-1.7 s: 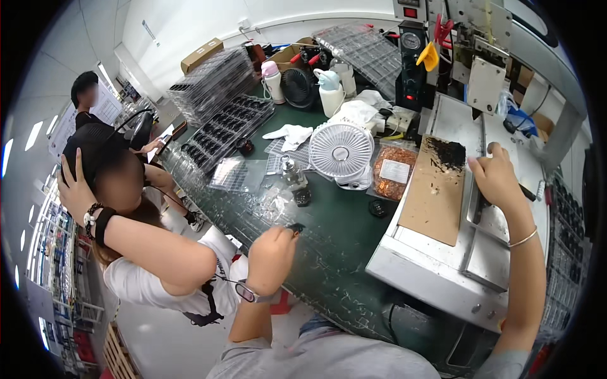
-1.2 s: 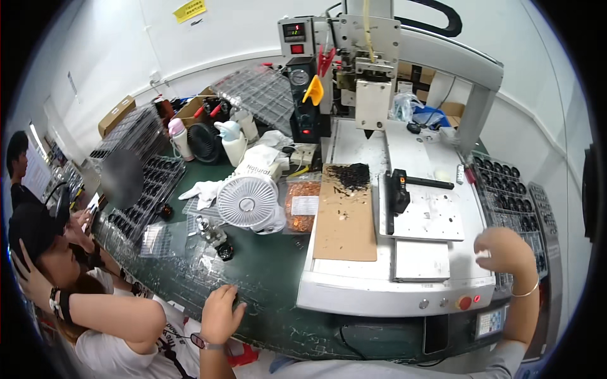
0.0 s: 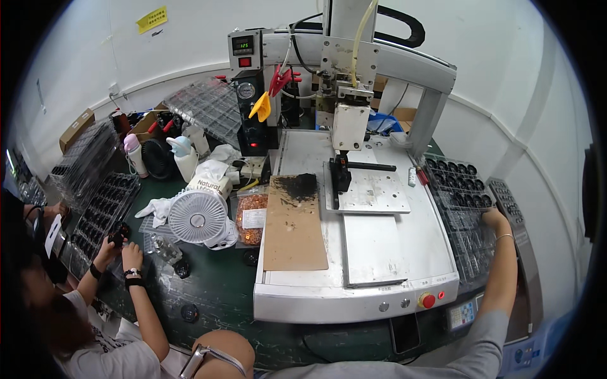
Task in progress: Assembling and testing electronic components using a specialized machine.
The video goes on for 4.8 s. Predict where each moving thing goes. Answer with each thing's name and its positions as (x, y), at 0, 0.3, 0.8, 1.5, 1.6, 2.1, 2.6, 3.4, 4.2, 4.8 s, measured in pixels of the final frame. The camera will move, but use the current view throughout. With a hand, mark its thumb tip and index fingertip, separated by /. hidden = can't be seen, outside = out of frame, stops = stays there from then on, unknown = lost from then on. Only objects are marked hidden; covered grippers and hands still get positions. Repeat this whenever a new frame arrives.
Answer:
black watch case with orange button: (342, 164) (342, 164) (342, 164) (342, 164) (342, 164) (342, 164) (348, 169) (194, 249) (192, 311) (194, 307)
black watch case with orange button: hidden (486, 210) (424, 148) (387, 174) (386, 175) (372, 183) (360, 197) hidden hidden (346, 185)
right hand: (485, 214)/(485, 214) (487, 216)/(489, 210) (425, 143)/(426, 146) (386, 174)/(385, 171) (386, 175)/(385, 171) (376, 188)/(367, 174) (369, 199)/(354, 195) (351, 179)/(354, 178) (336, 178)/(352, 178) (359, 184)/(360, 166)

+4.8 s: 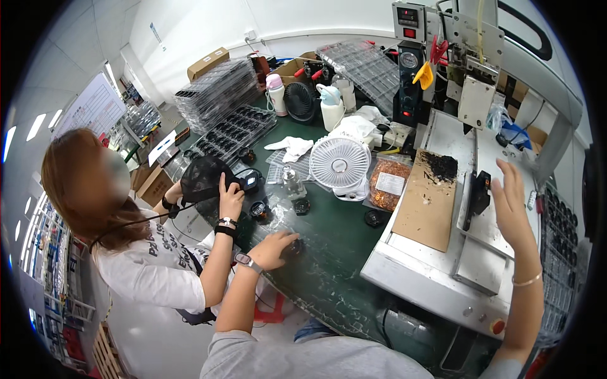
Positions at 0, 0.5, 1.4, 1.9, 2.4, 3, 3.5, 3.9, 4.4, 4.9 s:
black watch case with orange button: (294, 246) (277, 230) hidden hidden hidden hidden hidden hidden hidden hidden
stack of black watch cases: (260, 211) (260, 211) (264, 212) (324, 253) (389, 297) (387, 307) (383, 310) (383, 305) (381, 303) (377, 305)
left hand: (282, 262)/(294, 232) (270, 242)/(276, 223) (258, 221)/(273, 207) (334, 284)/(328, 229) (384, 326)/(394, 284) (378, 335)/(395, 299) (373, 339)/(390, 305) (374, 336)/(391, 295) (372, 334)/(387, 300) (369, 337)/(390, 288)
right hand: (494, 182)/(497, 166) (513, 330)/(515, 302) (498, 355)/(501, 321) (392, 365)/(396, 321) (367, 330)/(375, 286) (366, 336)/(375, 292) (368, 334)/(371, 298) (361, 335)/(371, 296) (360, 335)/(365, 298) (355, 338)/(368, 298)

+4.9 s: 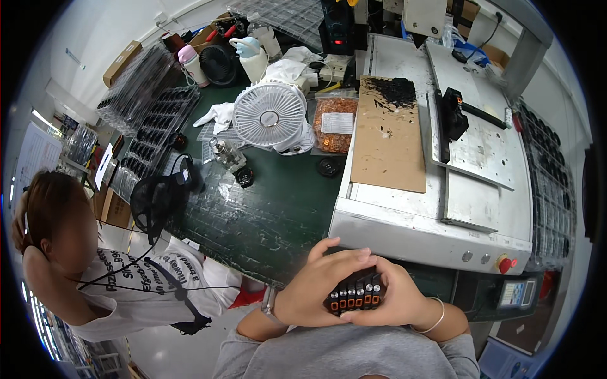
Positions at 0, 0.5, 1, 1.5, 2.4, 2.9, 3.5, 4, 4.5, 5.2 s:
stack of black watch cases: (356, 295) (349, 288) (342, 292) (358, 276) (367, 259) (366, 275) (370, 282) (375, 280) (365, 280) (326, 276)
clear gridded sticker sheet: (217, 134) (217, 134) (217, 134) (217, 134) (232, 128) (199, 115) (213, 120) (225, 123) (223, 136) (223, 136)
clear plastic bag with label sheets: hidden hidden (125, 173) (125, 173) (125, 173) (125, 173) (125, 173) (125, 173) (164, 184) (243, 235)
left hand: (360, 315)/(369, 256) (357, 310)/(364, 258) (341, 299)/(347, 265) (195, 162)/(193, 157) (201, 126)/(202, 126) (179, 112)/(176, 110) (193, 124)/(192, 122) (202, 133)/(198, 129) (179, 185)/(173, 185) (262, 252)/(238, 225)
right hand: (344, 321)/(346, 269) (336, 318)/(341, 253) (328, 319)/(336, 261) (346, 316)/(351, 255) (354, 297)/(362, 242) (353, 310)/(361, 256) (359, 315)/(363, 263) (361, 314)/(365, 264) (354, 314)/(358, 263) (316, 302)/(321, 261)

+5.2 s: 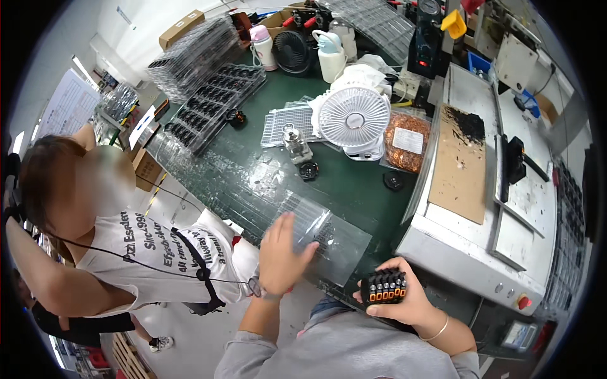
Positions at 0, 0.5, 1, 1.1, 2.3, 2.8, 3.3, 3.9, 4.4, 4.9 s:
stack of black watch cases: (384, 287) (348, 307) (314, 304) (309, 303) (312, 298) (320, 295) (322, 300) (325, 303) (326, 304) (320, 303)
left hand: (317, 252)/(301, 220) (352, 322)/(356, 289) (314, 320)/(324, 291) (311, 322)/(322, 293) (316, 317)/(325, 287) (332, 310)/(325, 265) (328, 314)/(320, 268) (331, 316)/(327, 277) (328, 316)/(328, 278) (326, 320)/(324, 278)
right hand: (369, 311)/(382, 272) (336, 325)/(344, 281) (324, 264)/(324, 258) (321, 267)/(321, 261) (336, 267)/(338, 263) (326, 299)/(330, 295) (341, 300)/(343, 301) (343, 302)/(344, 303) (343, 303)/(342, 301) (338, 300)/(342, 286)

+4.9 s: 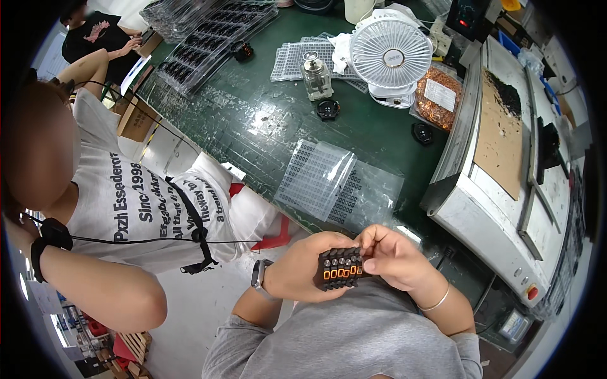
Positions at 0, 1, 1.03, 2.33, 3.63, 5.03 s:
stack of black watch cases: (341, 268) (309, 262) (309, 263) (310, 259) (327, 266) (294, 257)
left hand: (343, 287)/(351, 237) (330, 280)/(296, 236) (330, 280)/(296, 236) (325, 273)/(307, 236) (337, 275)/(331, 244) (311, 272)/(283, 238)
right hand: (363, 265)/(367, 248) (347, 224)/(347, 219) (347, 224)/(347, 219) (354, 226)/(354, 222) (342, 264)/(346, 258) (335, 225)/(336, 220)

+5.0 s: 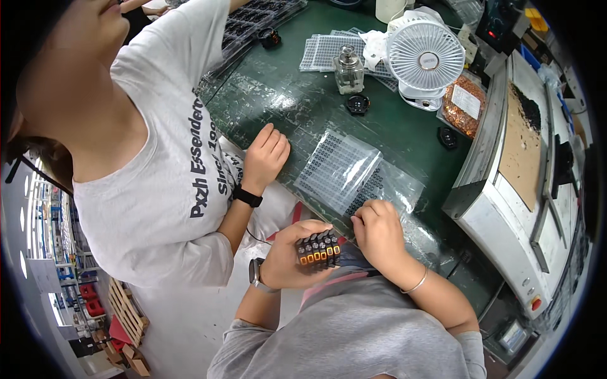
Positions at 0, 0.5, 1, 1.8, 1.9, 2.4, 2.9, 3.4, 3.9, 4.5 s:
stack of black watch cases: (318, 251) (319, 255) (316, 257) (341, 259) (343, 259) (347, 261) (353, 266) (348, 268) (330, 257) (330, 256)
left hand: (332, 267)/(310, 231) (332, 270)/(312, 235) (330, 271)/(308, 238) (352, 271)/(348, 235) (351, 272)/(350, 233) (356, 272)/(355, 237) (357, 277)/(359, 242) (351, 284)/(354, 246) (337, 274)/(330, 235) (337, 272)/(328, 235)
right hand: (357, 221)/(359, 216) (358, 219)/(362, 213) (360, 219)/(363, 213) (358, 267)/(360, 262) (359, 267)/(360, 263) (362, 264)/(363, 263) (364, 264)/(370, 242) (365, 260)/(366, 235) (368, 217)/(368, 211) (367, 215)/(369, 210)

